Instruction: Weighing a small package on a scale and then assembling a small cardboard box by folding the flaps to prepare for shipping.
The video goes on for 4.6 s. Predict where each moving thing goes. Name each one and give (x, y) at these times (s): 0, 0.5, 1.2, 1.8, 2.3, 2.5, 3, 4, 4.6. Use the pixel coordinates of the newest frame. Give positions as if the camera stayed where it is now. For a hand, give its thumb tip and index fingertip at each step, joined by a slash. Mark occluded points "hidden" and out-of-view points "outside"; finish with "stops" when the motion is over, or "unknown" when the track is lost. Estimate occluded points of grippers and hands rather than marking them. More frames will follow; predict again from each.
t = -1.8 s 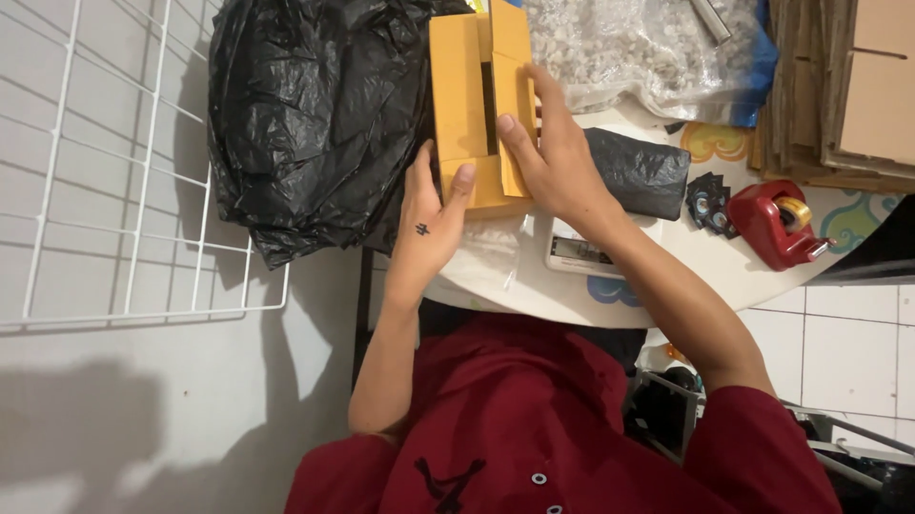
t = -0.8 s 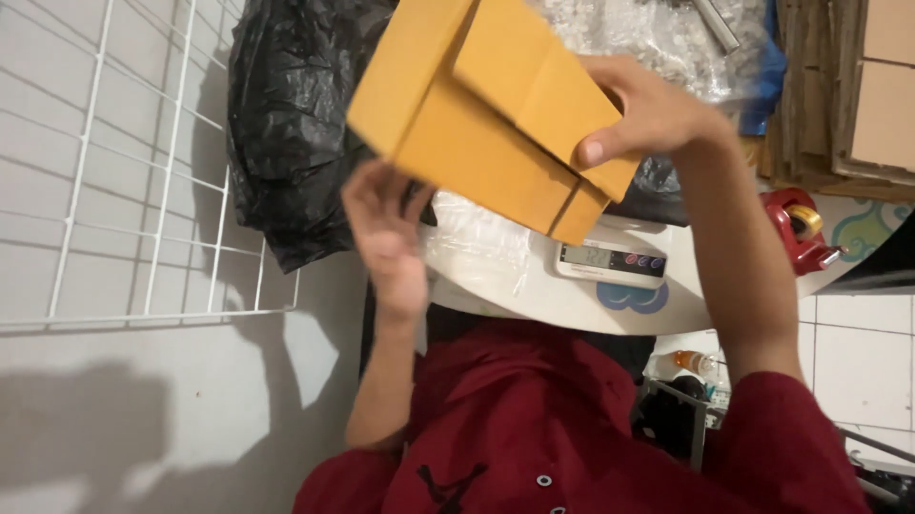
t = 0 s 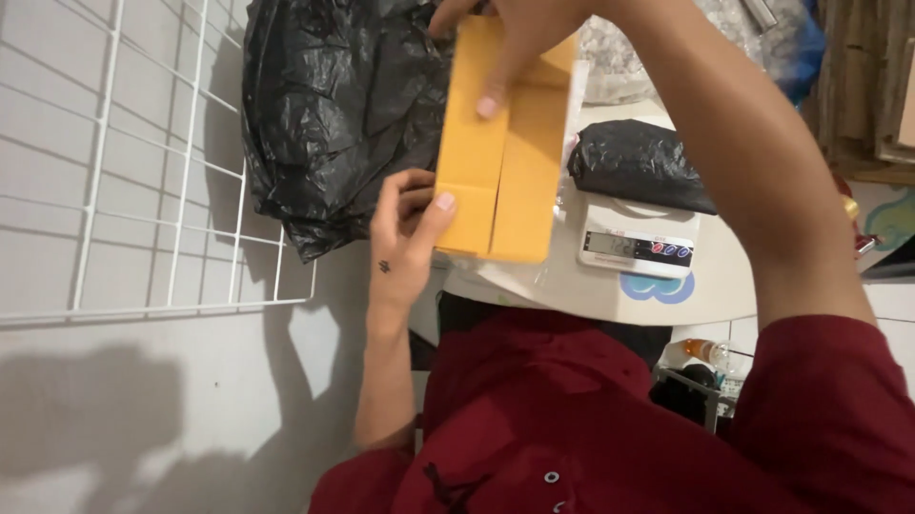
yellow cardboard box: (503, 143) (513, 134) (509, 135) (510, 140) (507, 140) (509, 138) (512, 142) (521, 140) (525, 140)
left hand: (454, 198)/(432, 174) (489, 194)/(483, 138) (513, 227)/(505, 148) (483, 198)/(486, 178) (478, 194)/(475, 203) (486, 190)/(474, 200) (496, 191)/(470, 185) (502, 177)/(475, 174) (506, 186)/(490, 175)

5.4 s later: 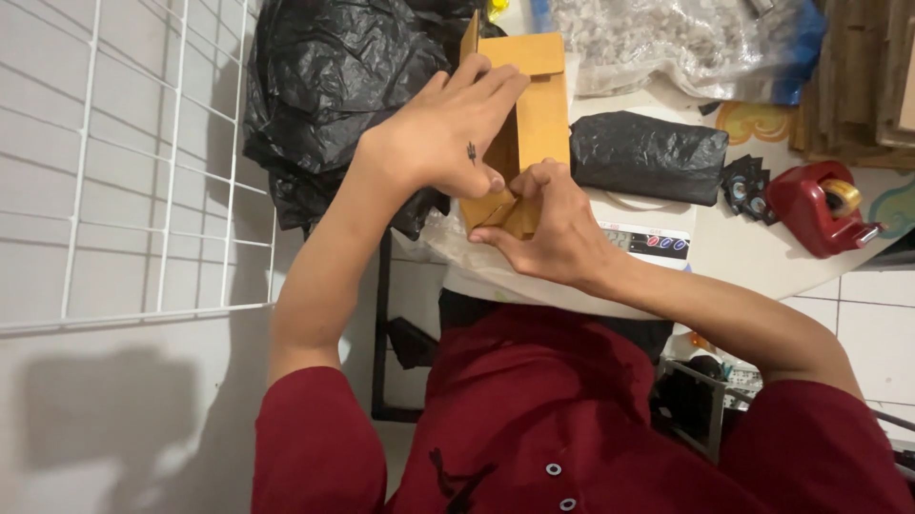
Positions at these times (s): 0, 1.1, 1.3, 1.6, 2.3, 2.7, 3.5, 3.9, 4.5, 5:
left hand: (486, 181)/(517, 99) (496, 168)/(563, 123) (500, 184)/(573, 142) (510, 168)/(562, 88) (517, 178)/(499, 86) (496, 163)/(484, 97) (492, 186)/(499, 131) (487, 188)/(463, 165) (516, 221)/(499, 186) (521, 224)/(502, 189)
right hand: (476, 238)/(526, 190) (492, 218)/(507, 194) (492, 218)/(505, 199) (485, 217)/(508, 182) (505, 214)/(528, 166) (505, 212)/(531, 179) (529, 198)/(528, 202) (538, 192)/(530, 201) (542, 202)/(514, 173) (530, 184)/(510, 157)

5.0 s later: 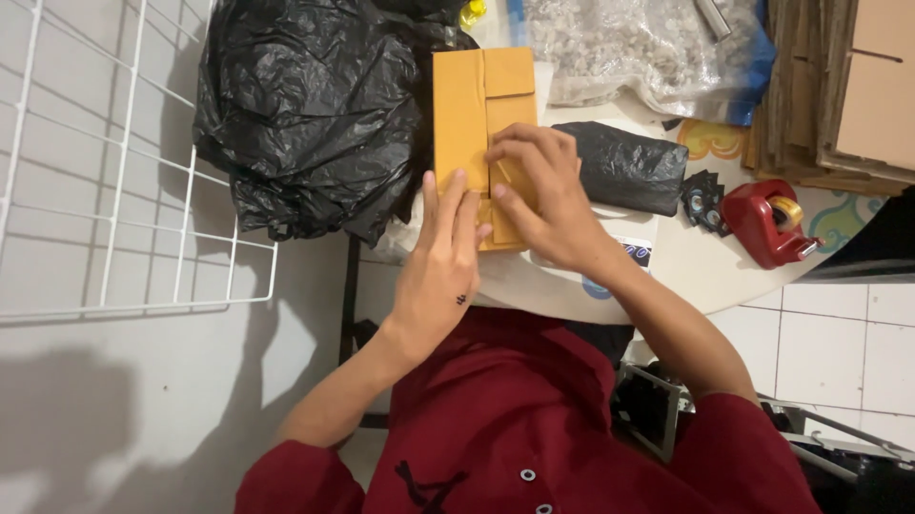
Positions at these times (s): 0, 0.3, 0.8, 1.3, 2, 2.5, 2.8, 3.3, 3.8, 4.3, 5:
yellow cardboard box: (486, 148) (485, 148) (483, 150) (491, 147) (527, 156) (491, 195) (487, 192) (477, 194) (497, 186) stops
left hand: (494, 230)/(476, 194) (527, 249)/(474, 194) (541, 242)/(476, 199) (499, 223)/(430, 166) (458, 184)/(400, 124) (440, 195)/(464, 154) (496, 203)/(443, 133) (417, 189)/(437, 134) (437, 207)/(439, 172) (433, 210)/(433, 178) (435, 220)/(436, 183)
right hand: (503, 190)/(485, 163) (481, 162)/(496, 158) (472, 166)/(494, 159) (504, 155)/(542, 119) (599, 200)/(607, 147) (518, 230)/(536, 172) (502, 216)/(522, 156) (511, 214)/(528, 112) (534, 207)/(489, 205) (517, 211)/(482, 171) (497, 207)/(474, 171)

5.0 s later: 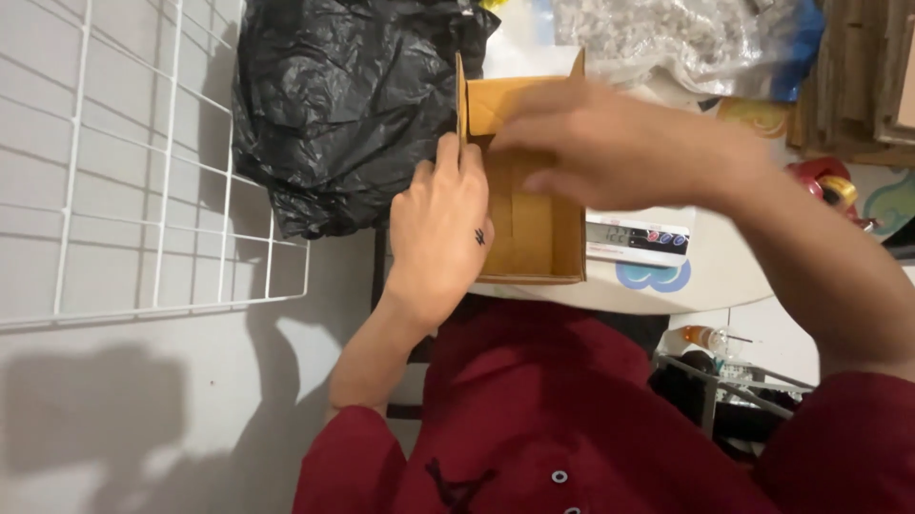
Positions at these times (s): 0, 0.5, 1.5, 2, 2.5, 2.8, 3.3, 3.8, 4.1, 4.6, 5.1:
yellow cardboard box: (522, 177) (516, 176) (519, 179) (517, 173) (514, 175) (513, 174) (513, 178) (484, 188) (495, 182) (507, 162) (525, 84)
left hand: (466, 214)/(466, 177) (516, 308)/(508, 203) (505, 253)/(478, 174) (558, 280)/(508, 190) (569, 307)/(503, 196) (563, 277)/(500, 191) (507, 235)/(495, 195) (427, 213)/(433, 164) (460, 202)/(438, 148) (481, 202)/(444, 149) (508, 136)/(335, 43)
right hand: (530, 199)/(505, 163) (566, 204)/(583, 179) (514, 178)/(510, 151) (518, 172)/(539, 76) (527, 123)/(538, 69) (518, 107)/(535, 78) (515, 88)/(493, 74) (502, 112)/(476, 91) (484, 131)/(484, 69) (526, 79)/(529, 54) (644, 75)/(681, 77)

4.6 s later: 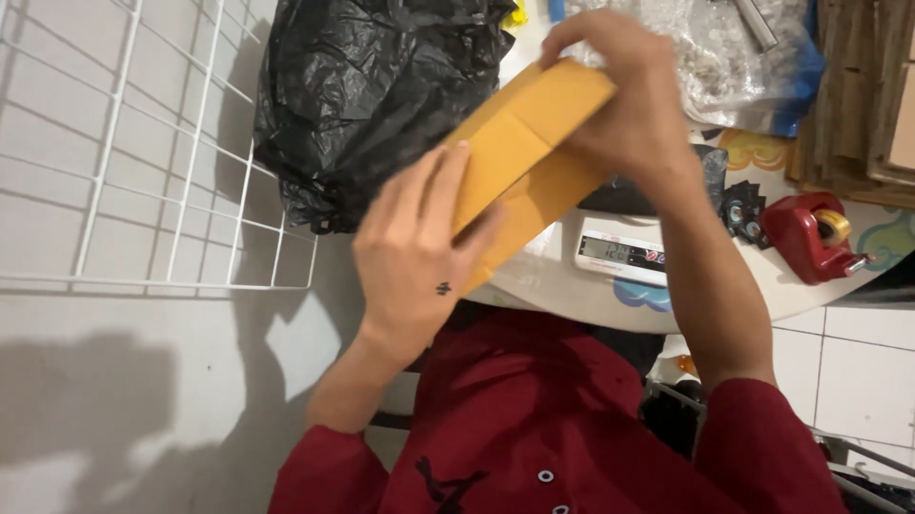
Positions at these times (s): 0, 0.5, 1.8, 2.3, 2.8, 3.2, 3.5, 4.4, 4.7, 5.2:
yellow cardboard box: (518, 168) (539, 95) (519, 123) (515, 134) (521, 116) (517, 114) (517, 114) (517, 114) (517, 114) (531, 117)
small black plastic-wrapped package: (643, 186) (643, 186) (643, 186) (662, 175) (665, 169) (664, 176) (659, 184) (716, 185) (618, 107) (549, 117)
left hand: (490, 202)/(460, 148) (521, 136)/(368, 40) (480, 131)/(464, 80) (505, 254)/(541, 181) (540, 205)/(554, 175) (661, 279)/(627, 218) (633, 237)/(607, 212) (689, 247)/(658, 191) (603, 201)/(548, 99) (498, 205)/(503, 216)
right hand: (541, 89)/(546, 65) (653, 91)/(688, 95) (563, 206)/(583, 158) (667, 206)/(669, 144) (663, 178)/(674, 144) (664, 154)/(662, 149) (654, 173)/(655, 160) (723, 223)/(711, 179) (621, 109)/(611, 26) (554, 114)/(606, 105)

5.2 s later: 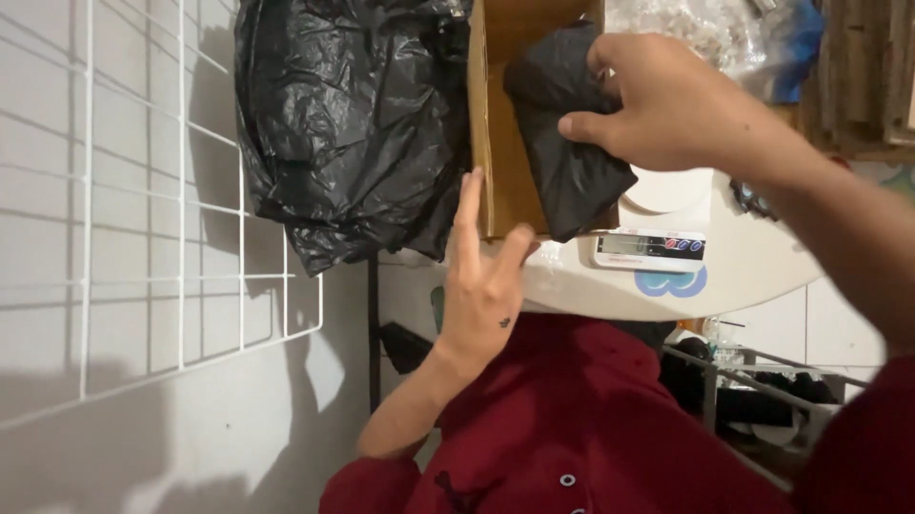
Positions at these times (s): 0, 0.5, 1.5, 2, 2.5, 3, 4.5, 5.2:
yellow cardboard box: (532, 121) (535, 125) (548, 113) (557, 109) (565, 113) (565, 113) (565, 113) (543, 124)
small black plastic-wrapped package: (566, 131) (512, 132) (533, 150) stops
small black sticker: hidden hidden hidden hidden hidden (765, 188) (617, 116) (518, 153)
left hand: (514, 226)/(522, 238) (512, 227)/(532, 238) (509, 227)/(541, 229) (546, 236)/(548, 222) (785, 307)/(763, 286) (761, 274)/(738, 201) (667, 349)/(655, 336) (529, 202)/(536, 193)
right hand: (562, 120)/(619, 106) (518, 141)/(542, 69) (540, 114)/(528, 86) (527, 154)/(508, 60) (832, 161)/(825, 149) (750, 201)/(770, 194) (626, 116)/(643, 113) (598, 165)/(619, 78)

